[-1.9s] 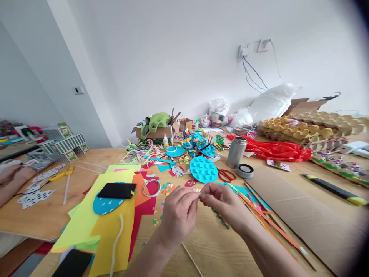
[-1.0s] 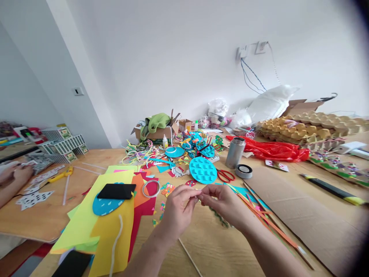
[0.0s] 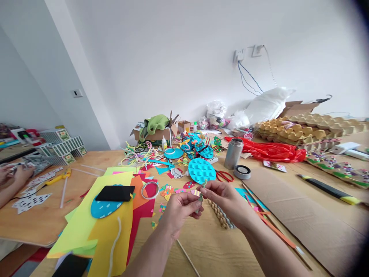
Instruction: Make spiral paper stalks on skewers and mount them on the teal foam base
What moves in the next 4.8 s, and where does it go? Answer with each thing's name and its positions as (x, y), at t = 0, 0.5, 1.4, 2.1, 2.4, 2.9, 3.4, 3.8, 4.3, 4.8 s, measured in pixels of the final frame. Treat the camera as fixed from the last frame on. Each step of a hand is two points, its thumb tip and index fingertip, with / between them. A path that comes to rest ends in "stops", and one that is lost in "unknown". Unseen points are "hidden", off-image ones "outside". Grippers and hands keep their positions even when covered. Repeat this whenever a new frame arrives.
green spiral paper strip: (201, 197) (197, 213) (198, 218) (199, 219) (200, 220) (200, 219) (204, 213) (206, 208) (211, 218) (214, 215)
left hand: (204, 201)/(202, 201) (204, 200)/(205, 201) (205, 200)/(206, 203) (204, 202)/(207, 203) (205, 202)/(208, 204) (204, 202)/(205, 206) (199, 195)/(196, 197) (192, 190)/(189, 190) (191, 192)/(189, 191) (203, 211)/(205, 212)
right hand: (200, 189)/(201, 196) (200, 189)/(198, 196) (199, 191)/(203, 201) (199, 193)/(202, 199) (200, 193)/(203, 201) (200, 193)/(200, 201) (203, 205)/(208, 210) (208, 205)/(209, 213) (213, 217)/(218, 231) (237, 199)/(238, 212)

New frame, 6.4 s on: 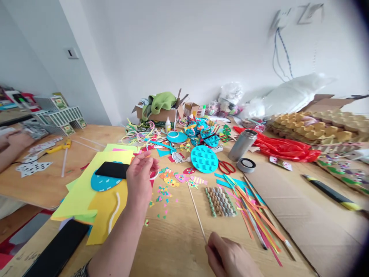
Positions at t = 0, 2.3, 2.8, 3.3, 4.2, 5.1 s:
round teal foam base with loops: (204, 159) (207, 152) (198, 182) (203, 240) (191, 240) (194, 239)
left hand: (153, 158)/(150, 153) (191, 155)/(190, 160) (178, 185)/(176, 191) (179, 212)/(173, 217) (195, 194)/(196, 193) (191, 223)/(194, 214)

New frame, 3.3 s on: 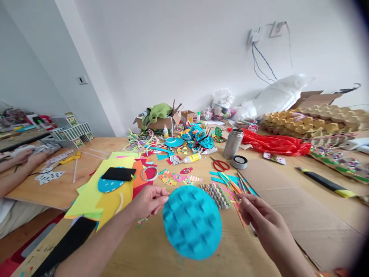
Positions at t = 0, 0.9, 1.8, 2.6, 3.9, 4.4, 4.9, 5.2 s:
green spiral paper strip: (206, 198) (206, 198) (206, 198) (203, 192) (205, 219) (214, 227) (206, 218) (205, 224)
round teal foam base with loops: (192, 222) (186, 229) (188, 226) (189, 228) (189, 228) (187, 226) (188, 213) (188, 214)
left hand: (171, 198)/(167, 204) (187, 186)/(189, 186) (182, 208)/(186, 203) (176, 207)/(178, 208) (203, 213)/(204, 213) (190, 263)/(197, 231) (190, 237)/(194, 218) (193, 236)/(194, 225)
right hand: (243, 197)/(235, 197) (205, 225)/(205, 231) (218, 202)/(218, 207) (208, 197)/(210, 203) (203, 228)/(210, 239) (206, 232)/(210, 242) (201, 222)/(206, 232) (201, 228)/(207, 239)

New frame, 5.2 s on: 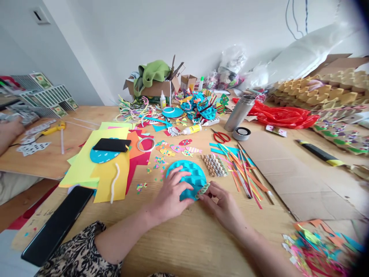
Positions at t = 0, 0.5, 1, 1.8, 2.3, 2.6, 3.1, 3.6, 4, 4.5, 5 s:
left hand: (191, 200)/(193, 191) (208, 188)/(205, 189) (210, 191)/(208, 190) (212, 192)/(208, 193) (205, 177)/(203, 166) (198, 170)/(200, 166) (198, 172)/(200, 169) (192, 183)/(197, 185) (190, 193)/(198, 191) stops
right hand: (200, 194)/(205, 203) (200, 195)/(203, 201) (198, 198)/(203, 205) (197, 198)/(200, 206) (200, 193)/(205, 202) (197, 196)/(197, 203) (196, 195)/(200, 203) stops

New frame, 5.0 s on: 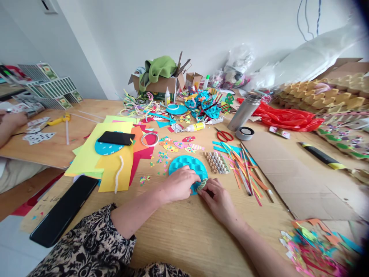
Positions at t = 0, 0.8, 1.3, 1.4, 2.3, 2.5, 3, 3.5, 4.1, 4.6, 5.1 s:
left hand: (192, 188)/(201, 186) (192, 188)/(200, 186) (193, 188)/(199, 183) (196, 187)/(202, 181) (205, 182)/(208, 185) (205, 183)/(207, 185) (206, 185)/(208, 183) (207, 184)/(206, 184) (206, 181)/(205, 185) (205, 180)/(203, 183) (204, 177)/(204, 181)

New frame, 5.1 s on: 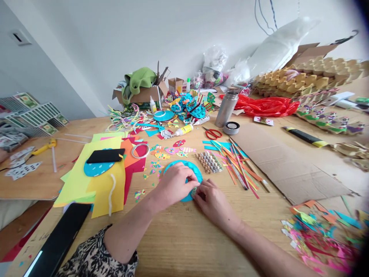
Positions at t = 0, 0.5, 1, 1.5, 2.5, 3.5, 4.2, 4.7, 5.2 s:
left hand: (197, 181)/(196, 185) (198, 182)/(196, 184) (196, 181)/(195, 183) (195, 180)/(193, 182) (196, 186)/(194, 182) (180, 187)/(183, 178) (171, 197)/(171, 194) (172, 203)/(170, 202) (178, 199)/(174, 199)
right hand: (196, 193)/(198, 201) (196, 194)/(198, 200) (196, 193)/(198, 200) (196, 193)/(196, 200) (194, 197)/(195, 195) (229, 168)/(225, 172) (223, 163)/(223, 168) (220, 160)/(222, 167) (221, 160)/(223, 167)

